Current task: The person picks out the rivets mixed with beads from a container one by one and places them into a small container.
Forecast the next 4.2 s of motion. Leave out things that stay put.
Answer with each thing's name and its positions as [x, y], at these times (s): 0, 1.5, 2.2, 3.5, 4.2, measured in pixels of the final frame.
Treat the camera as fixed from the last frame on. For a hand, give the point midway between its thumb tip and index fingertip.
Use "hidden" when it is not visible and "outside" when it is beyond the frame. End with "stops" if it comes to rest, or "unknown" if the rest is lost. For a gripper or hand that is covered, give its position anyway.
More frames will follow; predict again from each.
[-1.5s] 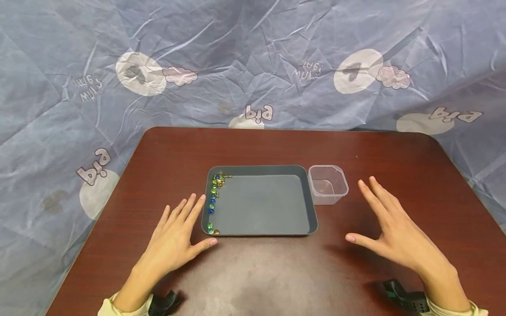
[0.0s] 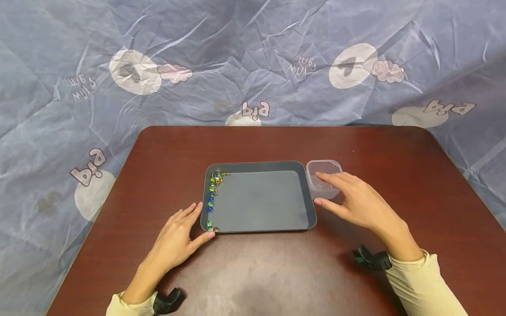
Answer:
right hand: [324, 190] [296, 179] [285, 178] [263, 172] [252, 171]

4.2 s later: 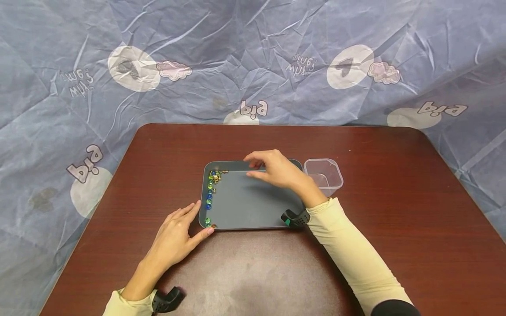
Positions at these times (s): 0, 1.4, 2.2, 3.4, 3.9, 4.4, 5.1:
right hand: [252, 169] [230, 174] [221, 179] [219, 191] [218, 192] [219, 191] [221, 187]

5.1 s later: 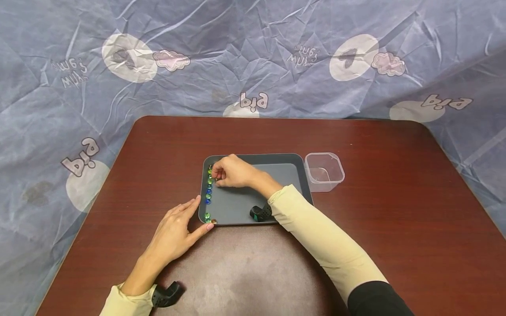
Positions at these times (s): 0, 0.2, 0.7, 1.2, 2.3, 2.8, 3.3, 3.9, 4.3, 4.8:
small brass rivet: [215, 183] [217, 181] [221, 179] [225, 177] [238, 175] [243, 173] [250, 171] [259, 169] [264, 167] [271, 167]
right hand: [221, 182] [223, 181] [225, 179] [230, 179] [243, 176] [247, 174] [254, 173] [263, 171] [268, 170] [275, 168]

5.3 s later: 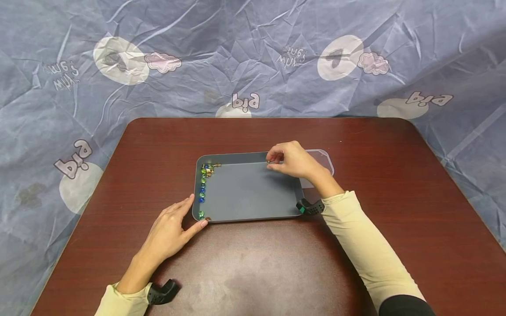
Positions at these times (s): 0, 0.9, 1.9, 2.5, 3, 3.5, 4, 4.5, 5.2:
small brass rivet: [268, 162] [282, 160] [291, 159] [298, 158] [305, 158] [309, 159] [309, 161] [306, 173] [306, 173]
right hand: [273, 165] [287, 163] [296, 161] [304, 161] [312, 160] stops

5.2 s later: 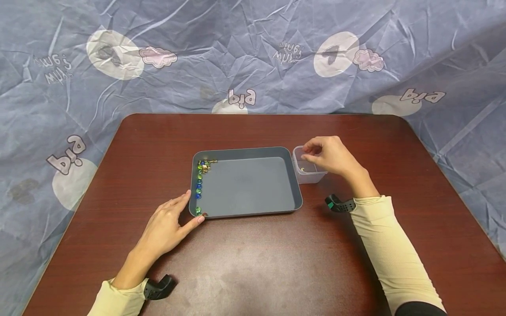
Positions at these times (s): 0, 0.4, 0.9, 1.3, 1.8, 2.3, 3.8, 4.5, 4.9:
right hand: [309, 156] [306, 154] [301, 153] [294, 154] [287, 154] [281, 155] [265, 157] [258, 155] [254, 155]

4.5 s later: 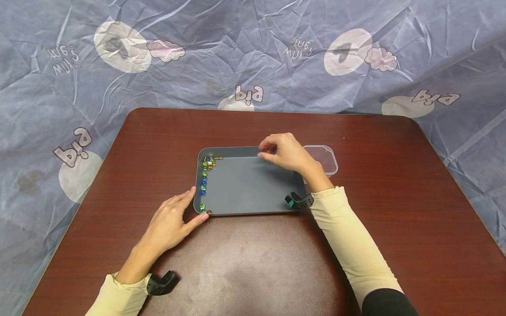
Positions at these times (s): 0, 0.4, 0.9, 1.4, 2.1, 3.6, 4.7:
right hand: [265, 154] [261, 154] [257, 154] [253, 154] [246, 155] [236, 154] [227, 156]

